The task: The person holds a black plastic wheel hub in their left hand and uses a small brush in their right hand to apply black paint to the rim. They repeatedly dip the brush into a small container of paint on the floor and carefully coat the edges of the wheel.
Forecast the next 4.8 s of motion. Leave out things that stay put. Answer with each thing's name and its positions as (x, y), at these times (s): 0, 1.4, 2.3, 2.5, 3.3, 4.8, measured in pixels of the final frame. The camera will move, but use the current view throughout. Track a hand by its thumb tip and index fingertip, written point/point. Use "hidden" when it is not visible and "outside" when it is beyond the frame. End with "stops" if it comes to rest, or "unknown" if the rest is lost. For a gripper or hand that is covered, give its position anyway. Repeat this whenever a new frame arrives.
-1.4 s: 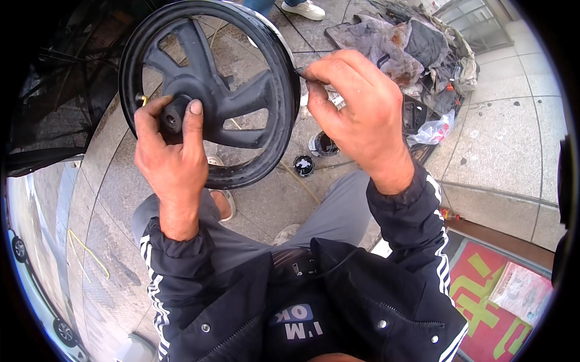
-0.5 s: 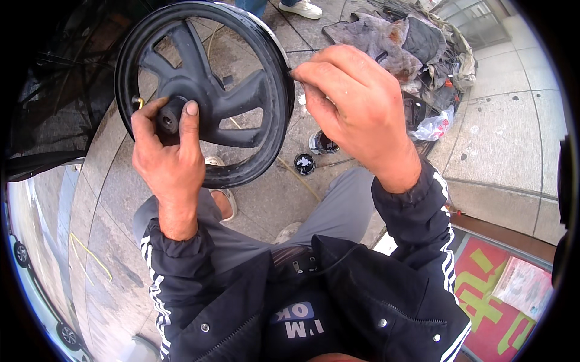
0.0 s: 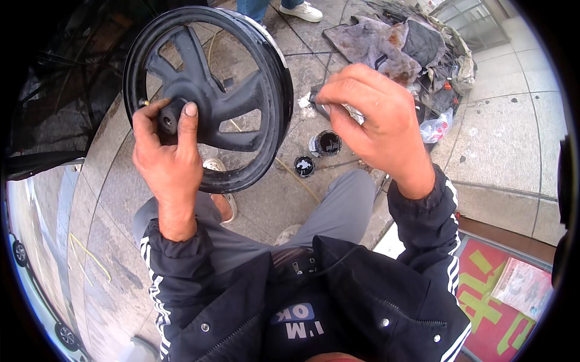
black spoked wheel rim: (208, 100) (220, 107) (220, 110) (216, 109) (216, 111) (211, 105)
small black brush: (314, 99) (294, 76) (296, 96) (293, 136) (292, 100) (289, 109)
left hand: (191, 105)/(167, 104) (198, 106)/(182, 106) (196, 107)/(180, 108) (192, 105)/(176, 109) (190, 103)/(176, 110) (190, 101)/(170, 108)
right hand: (335, 105)/(329, 95) (309, 74)/(302, 68) (311, 94)/(304, 88) (314, 135)/(305, 129) (311, 108)/(305, 97) (305, 116)/(302, 111)

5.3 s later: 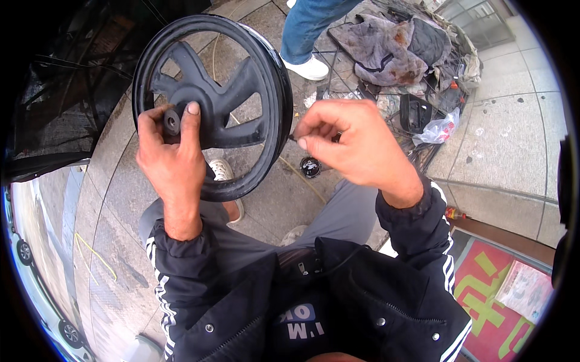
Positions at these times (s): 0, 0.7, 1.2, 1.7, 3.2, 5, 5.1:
black spoked wheel rim: (212, 107) (214, 104) (216, 103) (215, 101) (230, 103) (228, 99) (228, 98)
small black brush: (293, 138) (297, 57) (296, 59) (301, 102) (310, 83) (307, 139) (309, 142)
left hand: (192, 105)/(172, 111) (194, 110)/(174, 111) (196, 109)/(176, 109) (193, 105)/(174, 105) (198, 99)/(188, 102) (200, 94)/(187, 101) (200, 94)/(187, 101)
right hand: (307, 137)/(305, 131) (310, 52)/(306, 46) (305, 61)/(304, 55) (312, 104)/(312, 100) (325, 81)/(315, 79) (319, 132)/(321, 126) (320, 134)/(323, 128)

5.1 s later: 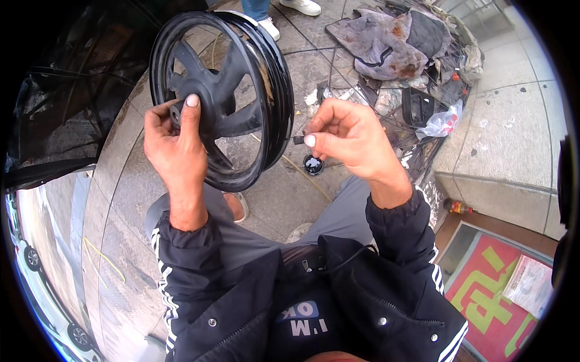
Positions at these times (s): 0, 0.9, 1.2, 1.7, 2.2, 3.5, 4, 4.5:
black spoked wheel rim: (220, 100) (220, 106) (222, 105) (152, 114) (131, 128) (118, 143) (135, 121) (214, 83)
small black brush: (300, 139) (294, 134) (291, 114) (319, 168) hidden hidden (315, 169) (338, 153)
left hand: (193, 98)/(182, 105) (192, 101)/(181, 112) (193, 97)/(181, 113) (135, 106)/(149, 83) (110, 145)/(124, 121) (112, 145)/(101, 128) (123, 132)/(128, 114) (191, 78)/(179, 82)
right hand: (311, 131)/(314, 124) (303, 132)/(311, 125) (300, 128)/(308, 119) (318, 169)/(318, 168) (313, 161)/(313, 160) (313, 167)/(314, 166) (320, 172)/(321, 171) (343, 154)/(343, 151)

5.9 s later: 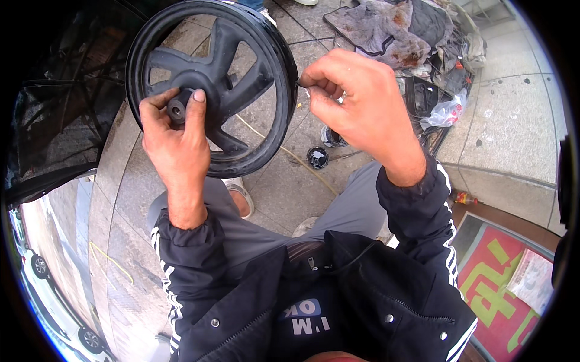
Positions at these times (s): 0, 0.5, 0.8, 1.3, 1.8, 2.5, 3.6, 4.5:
small black brush: (298, 82) (298, 81) (293, 98) (297, 88) (295, 119) (301, 96) (302, 123) outside
left hand: (198, 93)/(177, 95) (197, 91)/(176, 93) (194, 92)/(175, 93) (190, 94)/(172, 97) (188, 94)/(171, 97) (187, 93)/(168, 95) (191, 93)/(173, 95) (204, 99)/(180, 97)
right hand: (318, 88)/(314, 78) (313, 89)/(310, 80) (310, 108)/(307, 98) (310, 90)/(311, 84) (311, 125)/(309, 115) (312, 100)/(315, 94) (314, 116)/(319, 116) outside

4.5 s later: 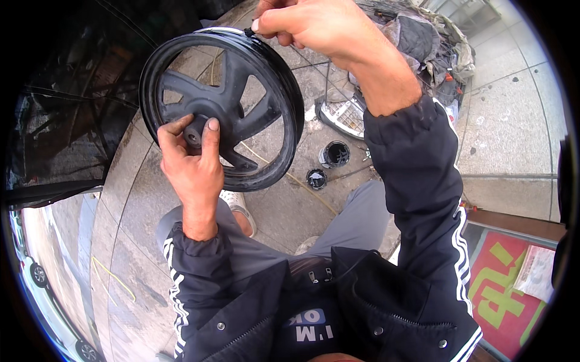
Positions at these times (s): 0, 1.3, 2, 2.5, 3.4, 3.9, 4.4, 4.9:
small black brush: (250, 32) (297, 124) (300, 81) (280, 59) (293, 119) (295, 114) (294, 129) (290, 126)
left hand: (212, 122)/(191, 119) (201, 107)/(185, 111) (198, 108)/(189, 114) (196, 111)/(187, 115) (194, 109)/(185, 116) (200, 104)/(187, 113) (203, 104)/(187, 114) (197, 105)/(182, 117)
right hand: (260, 22)/(267, 23) (304, 125)/(312, 123) (310, 83)/(313, 80) (290, 57)/(293, 54) (301, 121)/(312, 117) (302, 122)/(312, 121) (300, 133)/(309, 132) (301, 132)/(308, 132)

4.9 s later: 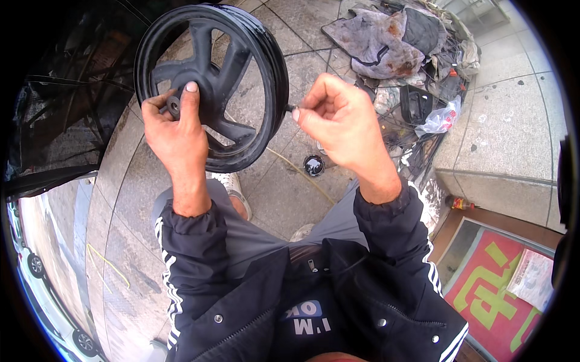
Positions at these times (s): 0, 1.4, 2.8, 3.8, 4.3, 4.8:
black spoked wheel rim: (211, 88) (119, 130) (195, 96) (215, 90) (206, 90) (203, 93)
small black brush: (290, 108) (315, 164) (323, 159) (295, 86) (289, 73) (271, 63)
left hand: (193, 84)/(178, 96) (100, 139)/(109, 116) (168, 99)/(161, 101) (195, 86)/(183, 90) (190, 88)/(176, 93) (188, 91)/(173, 95)
right hand: (301, 114)/(309, 114) (317, 163)/(318, 163) (325, 161)/(326, 159) (309, 94)/(305, 84) (304, 86)/(301, 77) (291, 73)/(282, 61)

